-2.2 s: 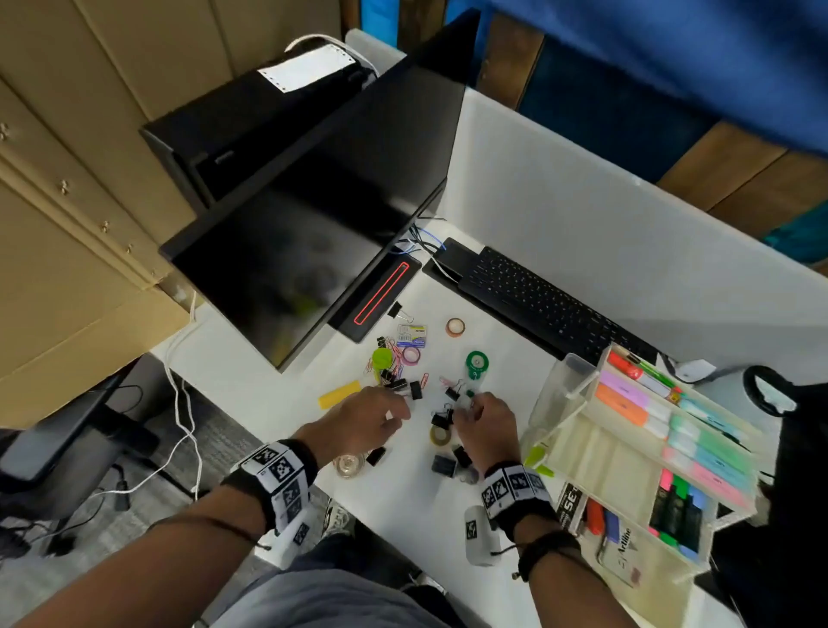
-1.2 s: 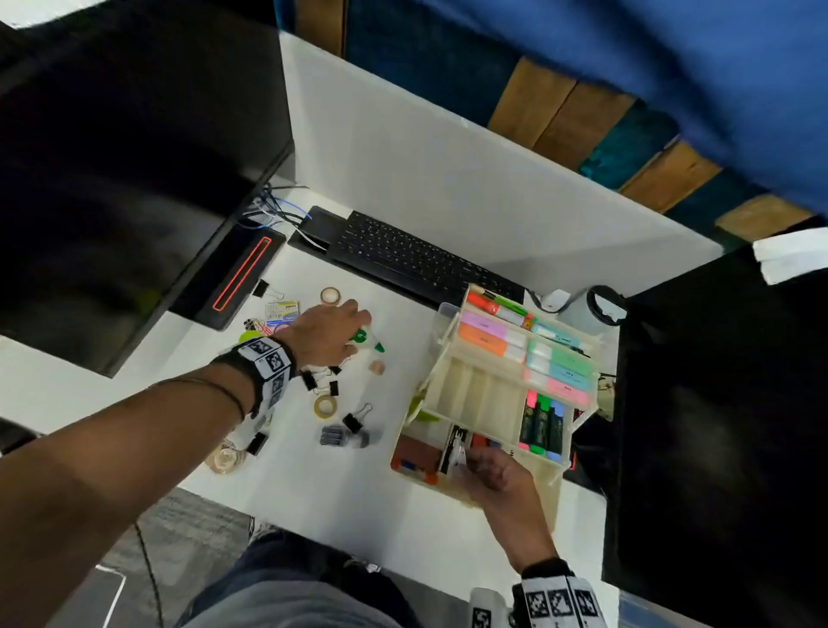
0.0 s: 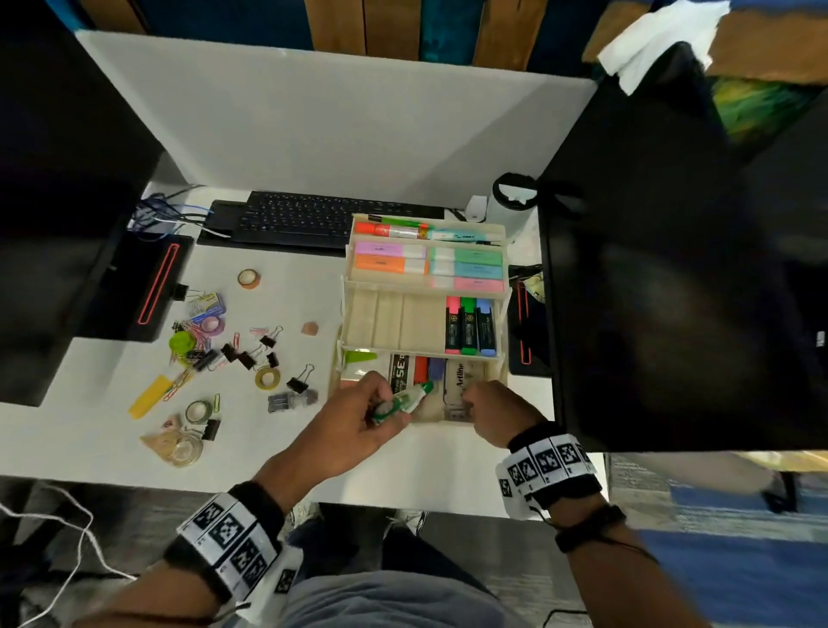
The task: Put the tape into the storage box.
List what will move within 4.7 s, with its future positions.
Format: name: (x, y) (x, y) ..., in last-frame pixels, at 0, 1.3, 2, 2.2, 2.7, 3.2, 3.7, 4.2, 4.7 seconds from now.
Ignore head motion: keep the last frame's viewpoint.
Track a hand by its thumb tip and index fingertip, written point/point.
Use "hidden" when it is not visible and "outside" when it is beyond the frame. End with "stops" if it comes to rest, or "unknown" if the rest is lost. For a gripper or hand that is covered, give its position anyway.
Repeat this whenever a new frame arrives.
green correction tape dispenser: (401, 403) (453, 381) stops
yellow tape roll: (267, 377) (267, 377) (267, 377) (267, 377) (267, 377) (267, 377) (269, 375) (226, 323) (182, 316)
left hand: (407, 417)/(389, 408) (434, 414)/(442, 398) (366, 420)/(379, 409) (366, 418)/(380, 409) (347, 409)/(367, 408) (240, 397)/(258, 380) (251, 389)/(263, 382) (217, 332)/(222, 334) (173, 327)/(181, 329)
right hand: (481, 412)/(470, 410) (467, 384)/(461, 382) (468, 410)/(458, 413) (473, 413)/(467, 423) (420, 410)/(425, 424) (419, 415)/(427, 422) (329, 382)/(324, 392) (219, 333)/(218, 315) (220, 298)/(223, 289)

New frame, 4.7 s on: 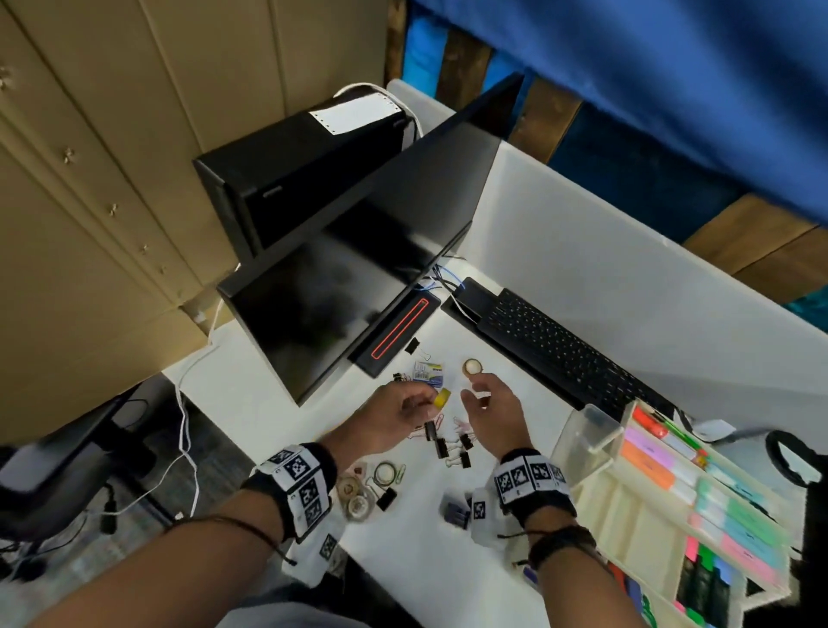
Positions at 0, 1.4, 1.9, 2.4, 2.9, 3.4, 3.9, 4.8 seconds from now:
yellow tape roll: (441, 398) hidden hidden hidden (506, 389) (556, 412) (564, 422) (578, 459)
orange tape roll: (472, 368) (436, 387) (423, 398) (474, 395) (570, 426) (617, 505) (606, 488) (593, 487)
purple tape roll: (426, 393) (426, 393) (442, 394) (465, 396) (559, 426) hidden hidden hidden
green tape roll: (384, 473) (384, 473) (384, 473) (445, 444) (527, 405) (575, 427) (584, 437) (594, 476)
left hand: (436, 408)/(438, 411) (373, 386)/(381, 404) (390, 451)/(389, 451) (381, 483)/(379, 474) (514, 417)/(525, 410) (569, 441)/(578, 434) (580, 454)/(583, 442) (591, 491)/(595, 484)
right hand: (467, 391)/(468, 380) (434, 400)/(430, 394) (421, 416)/(421, 413) (474, 408)/(465, 402) (576, 445)/(560, 430) (609, 514)/(605, 515) (596, 504)/(599, 496) (592, 508)/(596, 503)

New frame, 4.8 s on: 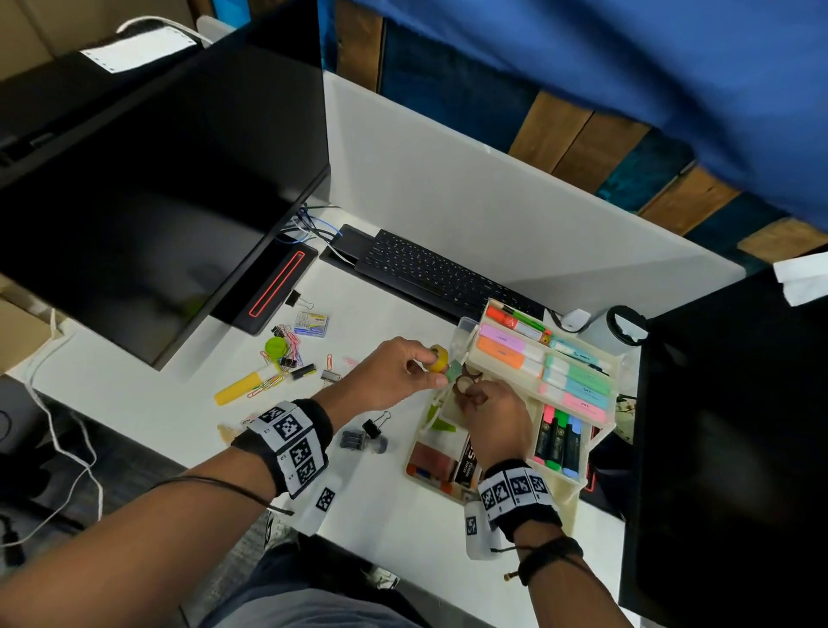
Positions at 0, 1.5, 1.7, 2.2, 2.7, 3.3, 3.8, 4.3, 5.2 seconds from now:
yellow tape roll: (437, 359) hidden hidden (458, 404) stops
green tape roll: (453, 370) (465, 385) stops
beige correction tape dispenser: (236, 443) (236, 443) (236, 443) (236, 443) (236, 443) (244, 414) (254, 408) (294, 397) (563, 520)
yellow highlighter: (241, 387) (241, 387) (241, 387) (241, 387) (241, 387) (241, 387) (241, 387) (253, 368) (516, 449)
black binder clip: (371, 429) hidden hidden (367, 424) (363, 418) stops
left hand: (445, 381)/(447, 375) (461, 421)/(464, 413) (456, 418)/(460, 405) (298, 403)/(314, 384) (253, 443)/(261, 412) (240, 440)/(243, 419) (245, 423)/(244, 405) (245, 379)/(244, 365) (517, 468)/(502, 473)
right hand: (462, 401)/(465, 396) (475, 421)/(475, 405) (473, 425)/(475, 405) (360, 426)/(362, 406) (356, 439)/(356, 420) (265, 425)/(270, 408) (278, 429)/(276, 404) (297, 418)/(313, 395) (537, 528)/(547, 491)

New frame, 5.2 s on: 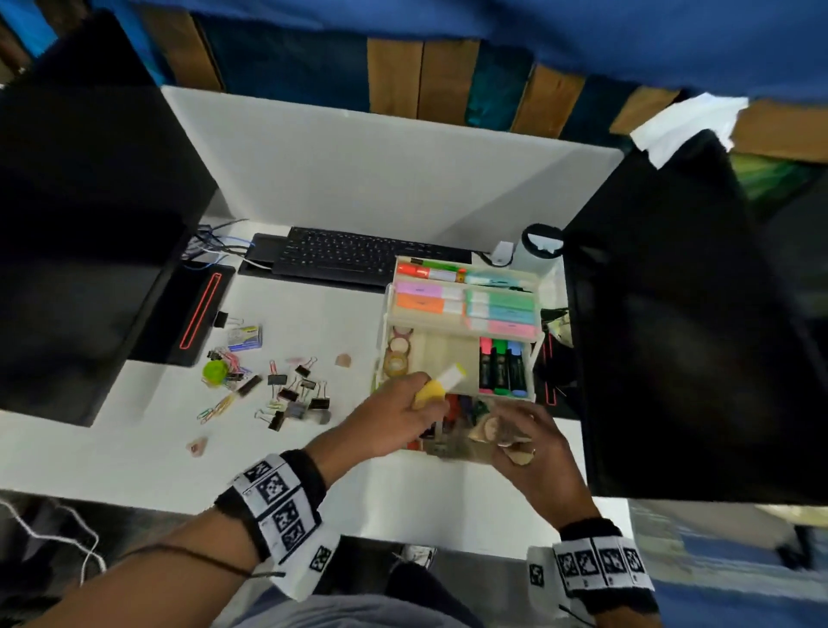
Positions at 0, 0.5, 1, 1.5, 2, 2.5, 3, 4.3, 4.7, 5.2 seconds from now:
beige correction tape dispenser: (498, 434) (530, 417) hidden hidden hidden hidden hidden (501, 421) (501, 421) hidden
yellow highlighter: (439, 385) (501, 409) (487, 420) (487, 420) (488, 429) (487, 331) (442, 310) (426, 318) stops
left hand: (447, 402)/(435, 411) (515, 424)/(504, 440) (480, 433)/(483, 417) (482, 434)/(483, 416) (485, 443)/(486, 427) (478, 343)/(482, 322) (423, 316)/(437, 297) (190, 449)/(216, 422) (197, 453)/(205, 452) (208, 456)/(209, 448)
right hand: (492, 452)/(489, 414) (520, 425)/(497, 423) (508, 429)/(517, 451) (512, 421)/(509, 426) (511, 433)/(505, 420) (499, 340)/(503, 319) (490, 313)/(491, 302) (270, 442)/(263, 429) (316, 427)/(314, 403) (322, 420)/(316, 408)

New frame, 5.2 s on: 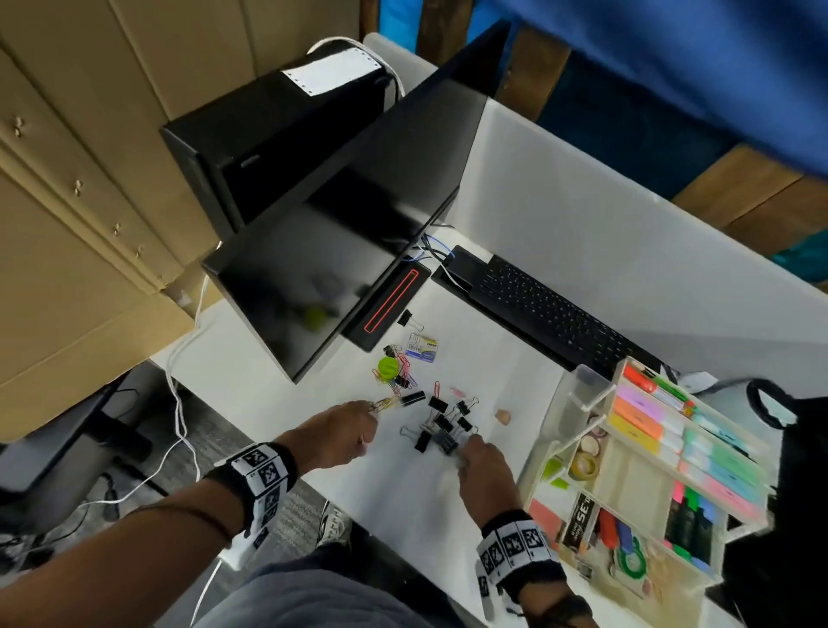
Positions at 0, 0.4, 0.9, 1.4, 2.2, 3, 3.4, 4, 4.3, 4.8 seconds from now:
pink triangular eraser: hidden (386, 435) hidden hidden (638, 524) (626, 509) stops
lime green round sharpener: (388, 368) (388, 368) (388, 368) (388, 368) (388, 368) (396, 371) (388, 376) (395, 388) (464, 417) (628, 487)
small blue staple box: (422, 347) (422, 347) (422, 347) (422, 347) (422, 347) (422, 347) (420, 350) (431, 361) (544, 428) (661, 489)
left hand: (359, 450)/(363, 443) (391, 444)/(401, 432) (494, 455)/(499, 442) (650, 513)/(659, 517) (631, 512)/(643, 519) (390, 384)/(406, 364) (385, 385)/(390, 374) (398, 404)/(403, 383) (467, 434)/(480, 413) (635, 509)/(651, 485)
right hand: (474, 471)/(468, 453) (502, 423)/(503, 407) (560, 458)/(563, 452) (679, 532)/(683, 530) (648, 526)/(647, 539) (473, 412)/(469, 403) (428, 370)/(425, 354) (429, 372)/(435, 362) (545, 452)/(559, 444) (659, 498)/(672, 499)

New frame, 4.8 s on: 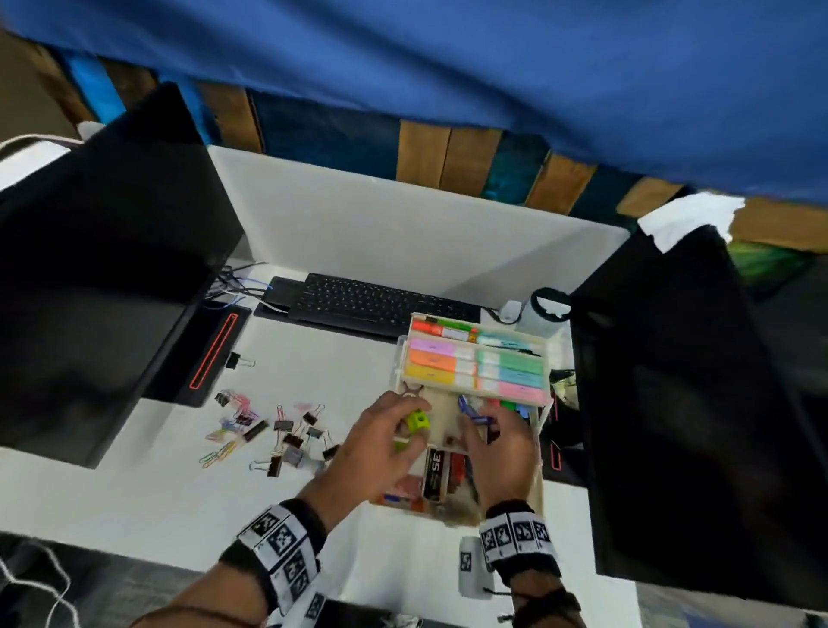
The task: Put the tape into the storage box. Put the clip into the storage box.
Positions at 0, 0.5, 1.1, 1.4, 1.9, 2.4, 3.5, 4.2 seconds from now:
lime green round sharpener: (418, 421) (444, 422) (475, 420) (477, 422) stops
left hand: (425, 437)/(432, 410) (450, 435)/(440, 434) (481, 429)/(477, 421) (475, 431)/(477, 425) (474, 437)/(480, 428) (466, 438)/(471, 423) (318, 448)/(330, 444) (222, 497)/(227, 484)
right hand: (463, 419)/(478, 414) (471, 421)/(473, 420) (513, 427)/(508, 429) (482, 449)/(483, 440) (493, 436)/(486, 431) (490, 428)/(487, 436) (391, 440)/(386, 441) (300, 470)/(308, 458)

